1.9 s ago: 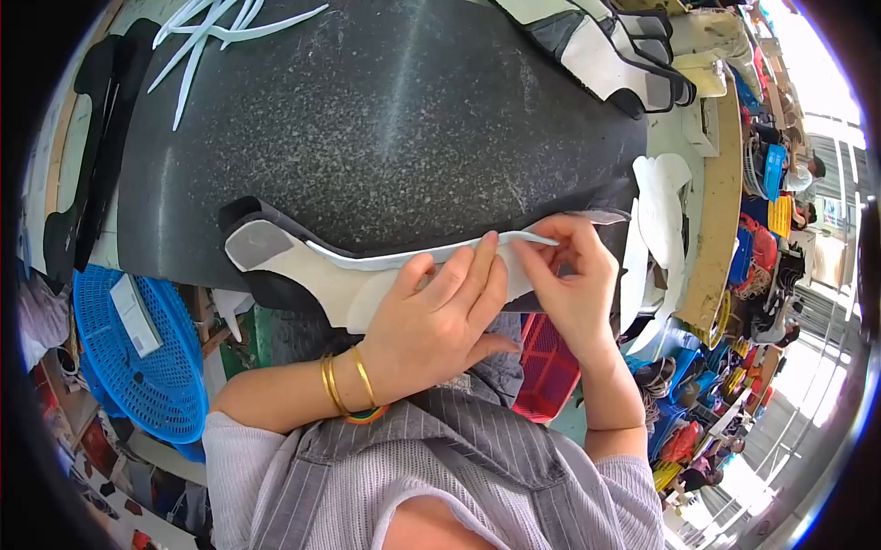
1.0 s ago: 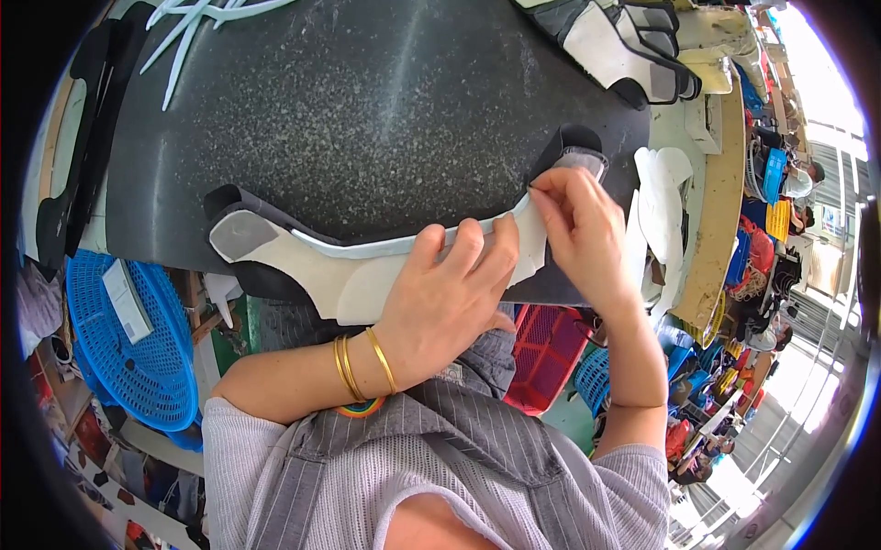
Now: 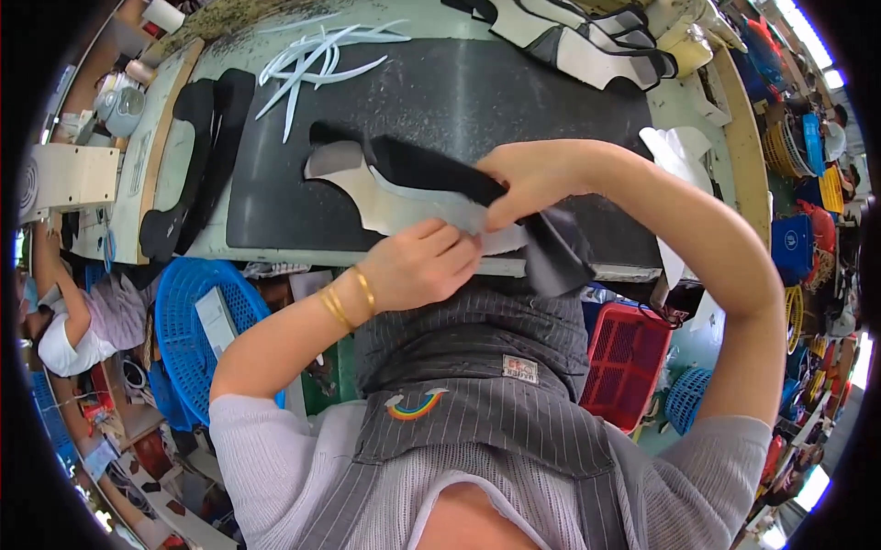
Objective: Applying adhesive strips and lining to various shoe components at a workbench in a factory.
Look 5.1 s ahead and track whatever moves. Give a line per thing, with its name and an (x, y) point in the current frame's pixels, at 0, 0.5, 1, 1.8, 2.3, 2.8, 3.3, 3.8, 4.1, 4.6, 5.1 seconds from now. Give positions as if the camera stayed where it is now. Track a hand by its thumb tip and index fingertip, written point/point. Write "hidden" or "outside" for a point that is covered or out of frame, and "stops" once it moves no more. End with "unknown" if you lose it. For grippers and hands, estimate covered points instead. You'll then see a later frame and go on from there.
black and white shoe upper with black lining: (440, 199) (456, 236) (475, 234) (483, 247) (483, 222) (464, 229) (457, 222) (473, 241) (475, 246) (485, 247) (478, 250)
left hand: (454, 263)/(471, 245) (434, 184)/(461, 142) (433, 236)/(450, 201) (457, 282)/(459, 238) (506, 290)/(509, 253) (550, 242)/(543, 232) (548, 233)/(552, 213) (551, 272)/(566, 241) (551, 269)/(567, 235) (557, 280)/(572, 238) (556, 266)/(577, 228)
right hand: (490, 231)/(485, 211) (504, 237)/(495, 217) (530, 257)/(511, 215) (533, 267)/(510, 225) (609, 234)/(616, 201) (539, 291)/(552, 244) (544, 275)/(560, 231) (579, 242)/(594, 236) (579, 216)/(592, 212) (589, 219)/(594, 217) (597, 213)/(604, 206)

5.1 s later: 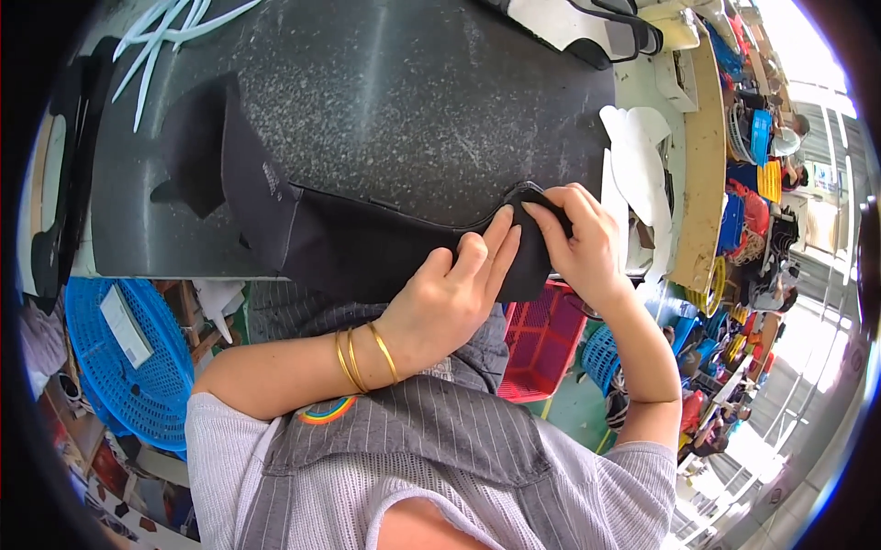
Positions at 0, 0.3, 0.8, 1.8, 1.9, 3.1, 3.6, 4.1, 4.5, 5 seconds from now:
black and white shoe upper with black lining: (379, 250) (368, 251) (381, 232) (375, 236) (375, 236) (393, 239) (401, 243) (395, 241) (399, 245) (393, 239)
left hand: (476, 271)/(507, 227) (478, 264)/(510, 216) (362, 293)/(386, 266) (253, 215)/(237, 206) (252, 213)/(236, 204) (304, 295)/(301, 265) (288, 295)/(290, 268) (212, 214)/(234, 204) (246, 176)/(239, 189) (261, 208)/(246, 191)
right hand: (533, 207)/(543, 199) (536, 194)/(551, 184) (467, 306)/(463, 239) (336, 282)/(308, 243) (335, 282)/(306, 242) (346, 294)/(320, 258) (338, 308)/(303, 237) (312, 303)/(275, 215) (297, 297)/(266, 210) (293, 291)/(265, 212)

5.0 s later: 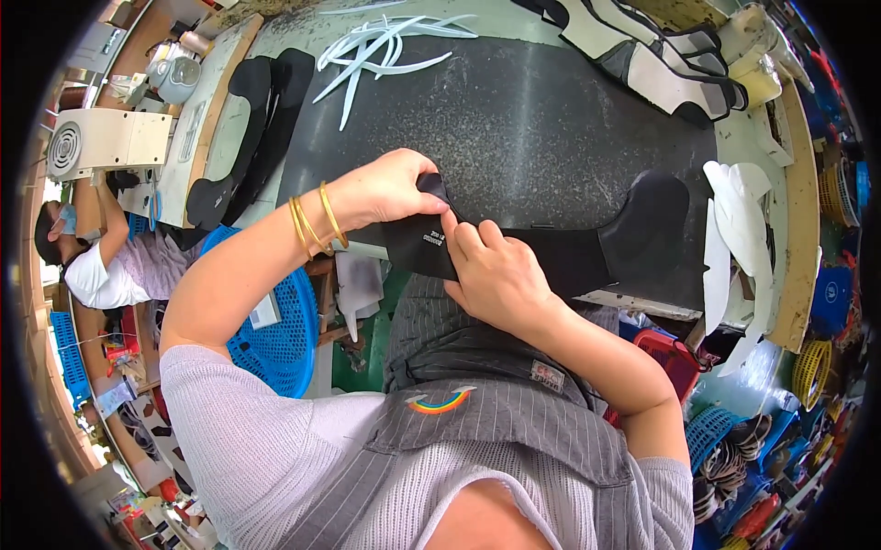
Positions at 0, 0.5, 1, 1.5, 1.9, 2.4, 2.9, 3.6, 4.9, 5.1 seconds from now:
black and white shoe upper with black lining: (544, 257) (536, 255) (541, 255) (542, 256) (549, 259) (531, 252) (529, 244) (544, 235) (449, 236) (457, 235)
left hand: (448, 211)/(433, 198) (445, 203)/(440, 188) (442, 208)/(450, 192) (428, 195)/(417, 164) (432, 227)/(433, 185) (438, 277)/(459, 238) (516, 300)/(538, 273) (509, 267)/(539, 248) (395, 135)/(429, 126) (379, 147)/(421, 132)
right hand: (454, 283)/(451, 214) (465, 275)/(456, 225) (463, 278)/(453, 215) (466, 294)/(449, 213) (474, 287)/(455, 218) (541, 303)/(524, 280) (573, 312)/(577, 259) (653, 173)/(642, 147) (578, 300)/(538, 287) (563, 294)/(555, 268)

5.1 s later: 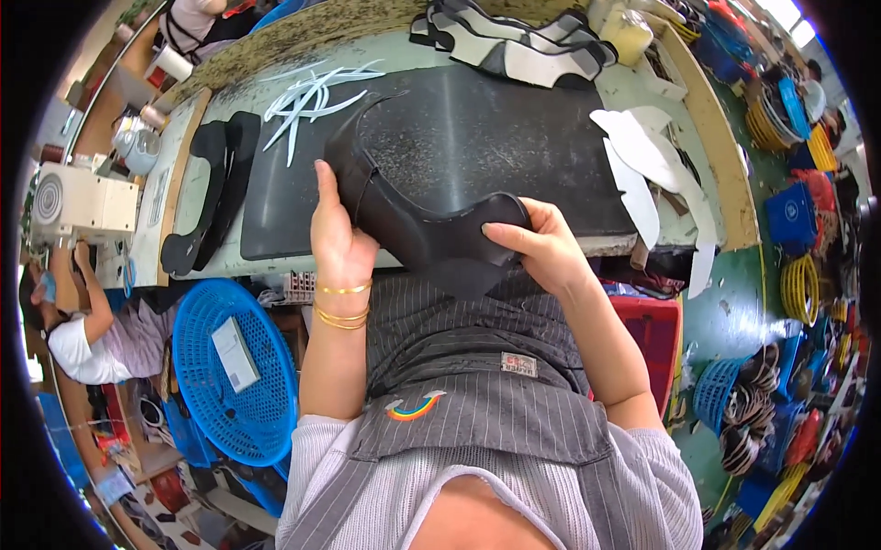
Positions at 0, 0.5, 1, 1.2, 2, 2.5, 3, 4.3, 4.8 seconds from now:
black and white shoe upper with black lining: (388, 213) (380, 218) (361, 210) (366, 207) hidden hidden hidden hidden hidden
black and white shoe upper with black lining: (496, 58) (496, 58) (496, 58) (496, 58) (499, 65) (497, 67) (463, 145) (434, 172) (434, 172)
white notched heel stiffener: hidden hidden hidden hidden hidden hidden hidden (539, 243) (448, 190)
left hand: (317, 159)/(348, 147) (309, 169)/(338, 159) (298, 173)/(321, 207) (313, 172)/(330, 215) (442, 79)/(440, 60) (475, 76)/(487, 37) (447, 170)/(456, 117) (505, 228)/(521, 205) (400, 183)/(399, 162)
right hand: (486, 233)/(475, 216) (486, 221)/(478, 222) (449, 211)/(449, 191) (376, 214)/(379, 208) (525, 74)/(539, 46) (521, 87)/(542, 72) (574, 97)/(574, 82) (574, 220)/(580, 177) (478, 176)/(476, 160)

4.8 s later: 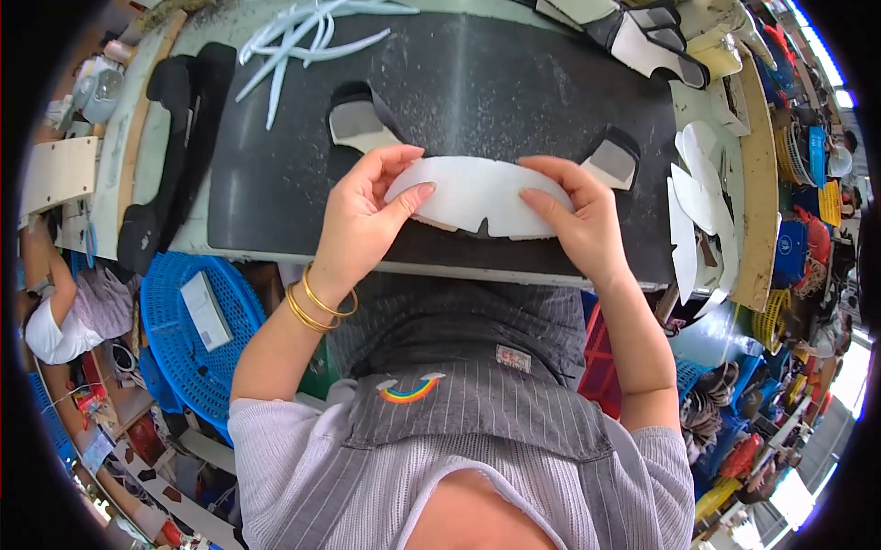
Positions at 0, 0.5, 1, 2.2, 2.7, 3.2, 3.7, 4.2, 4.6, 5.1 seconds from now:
black and white shoe upper with black lining: (475, 231) (475, 231) (475, 231) (485, 215) (491, 229) (481, 213) (476, 252) (464, 255) (478, 258) (502, 256)
white notched heel stiffener: (479, 195) (489, 209) (488, 207) (491, 219) (505, 231) (488, 217) (468, 263) (442, 261) (474, 265) (506, 262)
light blue foam strip: hidden hidden hidden hidden (339, 85) (712, 100) (490, 241) (479, 248) (499, 238) (511, 220)
left hand: (423, 186)/(422, 151) (438, 211)/(448, 186) (466, 237)/(501, 168) (444, 248)/(466, 215) (490, 285)/(480, 233) (417, 75)/(399, 47) (444, 288)/(446, 247) (428, 280)/(412, 248) (449, 303)/(437, 241) (500, 329)/(480, 254)
right hand: (523, 192)/(522, 165) (527, 201)/(527, 173) (512, 228)/(514, 174) (535, 237)/(516, 198) (390, 94)/(384, 86) (758, 154)/(745, 145) (459, 229)/(450, 209) (455, 241)/(456, 230) (496, 244)/(499, 228) (518, 228)/(521, 214)

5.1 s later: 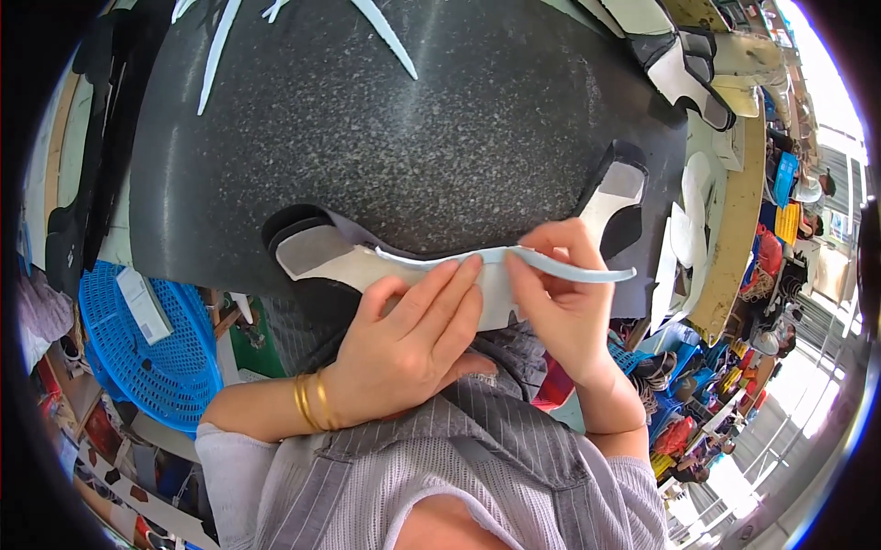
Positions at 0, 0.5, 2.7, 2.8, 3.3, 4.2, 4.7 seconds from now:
black and white shoe upper with black lining: (489, 289) (487, 284) (545, 259) (477, 242) (482, 277) (464, 292) (476, 278)
white notched heel stiffener: (493, 296) (522, 288) (487, 285) (471, 273) (461, 312) hidden hidden
light blue foam strip: (507, 253) (494, 254) hidden (440, 237) hidden hidden hidden
left hand: (482, 369)/(468, 291) (526, 358)/(510, 266) (459, 336)/(500, 329) (445, 313)/(479, 295) (448, 268)/(467, 236) (438, 328)/(457, 279) (521, 345)/(513, 310)
right hand: (513, 262)/(522, 249) (547, 250)/(556, 235) (634, 210)/(537, 198) (504, 268)/(488, 207) (501, 291)/(508, 278) (509, 310)/(504, 274) (552, 363)/(570, 360)

